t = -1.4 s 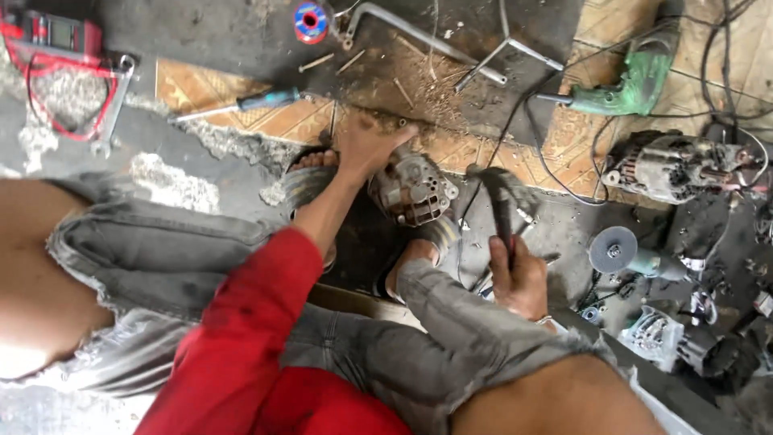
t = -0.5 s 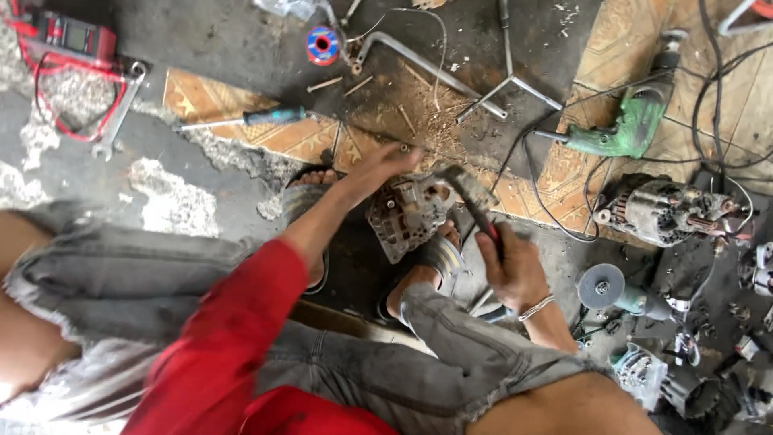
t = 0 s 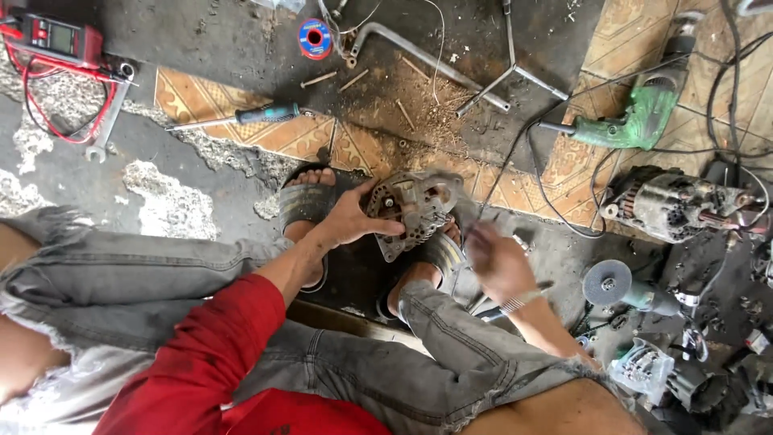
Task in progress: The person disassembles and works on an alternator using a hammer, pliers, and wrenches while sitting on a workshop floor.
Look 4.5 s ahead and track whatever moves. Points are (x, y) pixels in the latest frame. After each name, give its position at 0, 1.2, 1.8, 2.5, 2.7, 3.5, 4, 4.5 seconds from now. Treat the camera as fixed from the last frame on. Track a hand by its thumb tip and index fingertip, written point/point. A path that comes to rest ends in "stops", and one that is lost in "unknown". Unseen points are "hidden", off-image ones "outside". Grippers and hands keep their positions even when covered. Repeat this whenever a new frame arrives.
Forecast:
claw hammer: (476, 236) (485, 216) (491, 269) (496, 292) (470, 282) (468, 283) (495, 272) (454, 224)
left hand: (404, 231)/(386, 178) (411, 238)/(389, 189) (408, 249)/(369, 209) (441, 164)/(414, 143) (437, 165)/(408, 139) (427, 157)/(388, 143) (416, 163)/(387, 157) (404, 150)/(397, 157)
right hand: (477, 236)/(488, 238) (485, 241)/(499, 250) (485, 302)/(501, 305) (501, 314)/(500, 312) (477, 313)/(484, 303) (476, 305)/(487, 301) (497, 296)/(502, 305) (459, 256)/(471, 246)

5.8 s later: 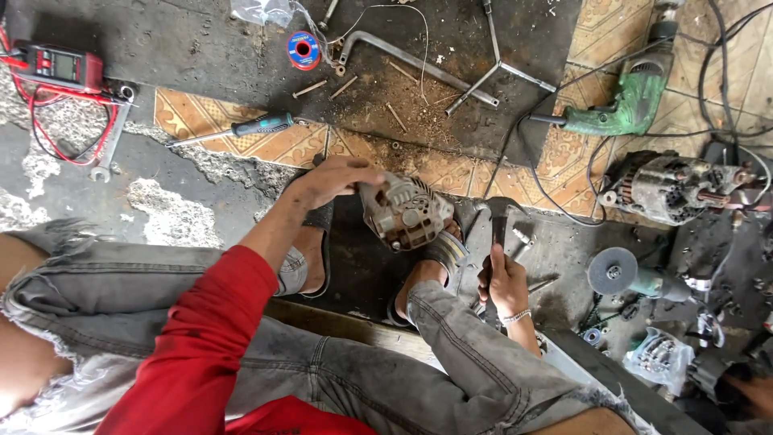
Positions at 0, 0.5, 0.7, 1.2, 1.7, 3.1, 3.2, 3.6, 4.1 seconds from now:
grey alternator with pulley: (405, 211) (404, 211) (406, 210) (412, 199) (417, 207) (414, 212) (415, 211) (408, 209) (413, 192)
left hand: (392, 177)/(374, 167) (375, 203)/(379, 177) (400, 225)/(387, 173) (415, 237)/(391, 172) (404, 240)/(404, 163) (398, 245)/(403, 166) (398, 245)/(402, 166) (400, 240)/(394, 169) (411, 212)/(401, 154)
right hand: (494, 244)/(481, 268) (474, 238)/(490, 243) (460, 205)/(467, 199) (418, 227)/(442, 190) (415, 255)/(451, 192) (412, 261)/(450, 198) (414, 258)/(450, 196) (416, 250)/(439, 201) (481, 235)/(493, 235)

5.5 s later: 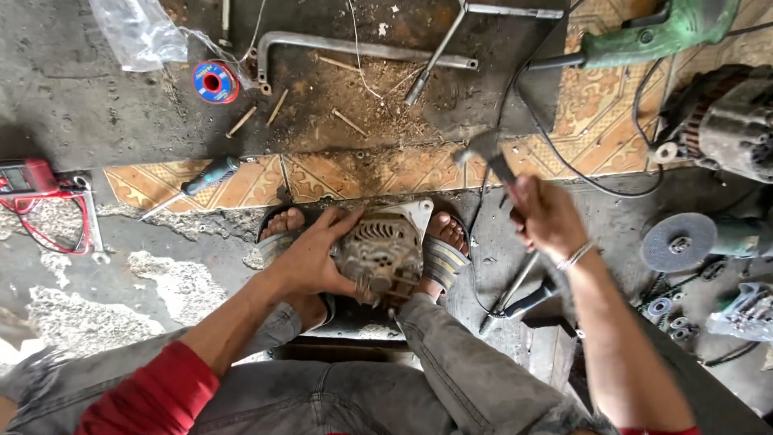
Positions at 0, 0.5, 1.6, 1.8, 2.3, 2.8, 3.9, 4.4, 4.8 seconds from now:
grey alternator with pulley: (382, 251) (377, 273) (380, 253) (379, 255) (405, 214) (428, 163) (413, 172) (433, 215) (372, 273)
claw hammer: (508, 181) (494, 260) (495, 228) stops
left hand: (369, 295)/(362, 210) (360, 316)/(358, 232) (369, 297)/(346, 216) (358, 303)/(342, 226) (373, 271)/(362, 166) (378, 181)/(395, 118) (361, 183)/(374, 145) (380, 253)/(391, 159) (340, 289)/(352, 251)
right hand: (527, 173)/(517, 205) (498, 250)/(482, 270) (466, 246)/(496, 222) (386, 293)/(425, 219) (411, 278)/(458, 188) (440, 209)/(480, 141) (434, 209)/(460, 173) (440, 286)/(485, 194) (394, 314)/(429, 246)

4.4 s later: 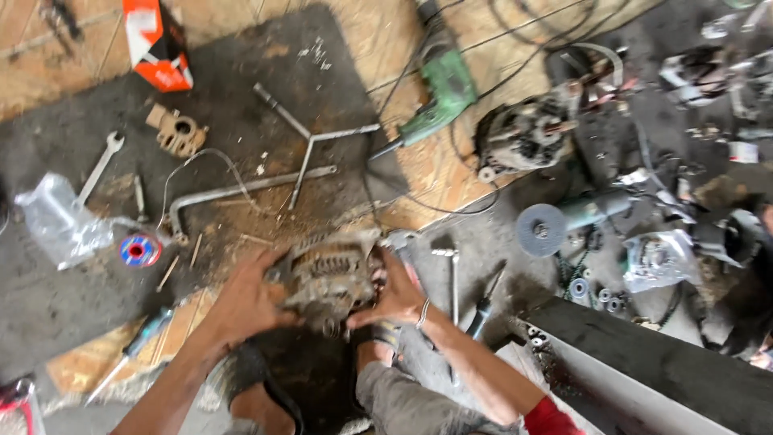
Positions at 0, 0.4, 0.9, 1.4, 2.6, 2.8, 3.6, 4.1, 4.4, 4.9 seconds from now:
grey alternator with pulley: (332, 278) (302, 353) (268, 364) (272, 373) (271, 368) (237, 353) (248, 344) (255, 384) (252, 380) (156, 367)
left hand: (302, 327)/(286, 251) (278, 375)/(285, 340) (277, 360)/(270, 318) (261, 365)/(249, 324) (247, 391)/(228, 362) (232, 407)/(195, 345) (259, 389)/(238, 373) (267, 416)/(220, 394) (268, 408)/(237, 368) (165, 396)/(142, 349)
right hand: (352, 329)/(368, 248) (325, 371)/(348, 308) (276, 389)/(280, 344) (273, 377)/(291, 367) (309, 391)/(298, 301) (296, 380)/(263, 299) (250, 371)/(266, 295) (244, 382)/(295, 342) (228, 408)/(265, 332) (127, 434)/(162, 331)

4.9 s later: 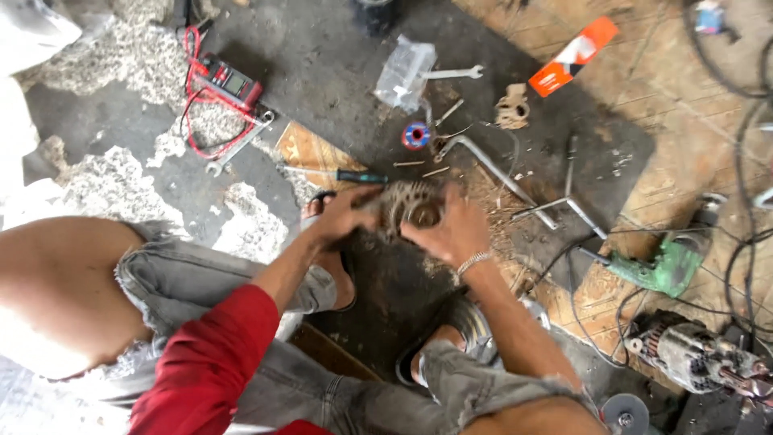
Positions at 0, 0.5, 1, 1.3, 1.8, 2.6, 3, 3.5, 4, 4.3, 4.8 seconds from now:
grey alternator with pulley: (408, 210) (360, 99) (372, 105) stops
long thin bolt: (408, 163) (408, 163) (408, 163) (408, 163) (404, 162) (329, 94) (323, 86) hidden hidden hidden hidden
long thin bolt: (436, 172) (436, 172) (436, 172) (436, 172) (434, 147) (429, 99) (423, 100) hidden hidden hidden hidden
left hand: (375, 226)/(383, 186) (353, 145)/(333, 104) (362, 140)/(329, 111) (368, 169)/(357, 170) (394, 168)/(393, 164) (332, 86)/(323, 97) (333, 82)/(324, 92) (360, 96)/(347, 90) (356, 93)/(355, 91) (349, 94)/(354, 93) (346, 96)/(348, 93)
right hand: (388, 230)/(441, 199) (346, 109)/(381, 72) (387, 107)/(412, 98) (428, 184)/(435, 180) (415, 180)/(422, 176) (440, 96)/(441, 95) (432, 93)/(433, 95) (433, 98)/(440, 102) (448, 166)/(454, 163) (468, 166)/(475, 165) (473, 175)/(482, 176)

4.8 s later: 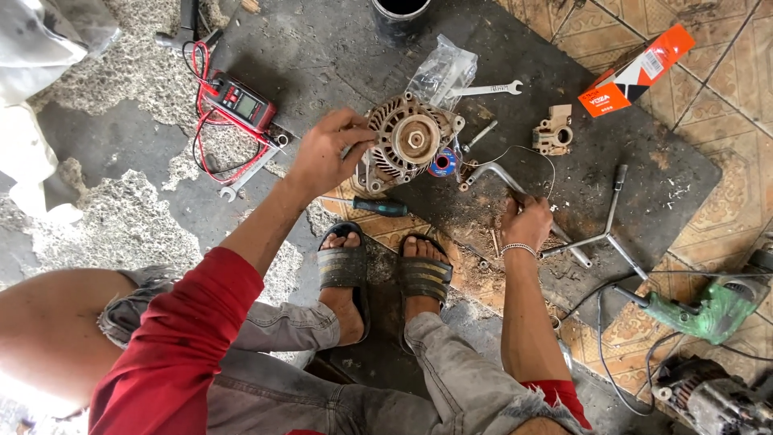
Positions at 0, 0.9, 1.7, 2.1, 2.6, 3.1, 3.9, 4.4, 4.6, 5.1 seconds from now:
long thin bolt: (495, 245) (495, 245) (495, 245) (495, 245) (495, 245) (489, 229) (417, 183) (415, 184) (412, 176) (406, 177)
long thin bolt: (519, 205) (441, 90) (405, 88) (406, 98) (394, 94) (395, 95) hidden hidden hidden hidden
left hand: (374, 143)/(376, 141) (366, 97)/(377, 87) (392, 100)/(401, 86) (413, 105)/(417, 98) (411, 95)/(425, 75) (412, 97)/(420, 83) (394, 93)/(407, 58) (372, 144)/(379, 134) (384, 161)/(390, 149) (388, 173)/(393, 165)
right hand: (509, 206)/(518, 207) (432, 95)/(434, 91) (402, 107)/(409, 93) (489, 184)/(490, 189) (494, 258)/(499, 256) (490, 229)/(496, 231) (426, 194)/(425, 189) (420, 193)/(418, 188) (413, 185)/(415, 178) (407, 185)/(411, 185)

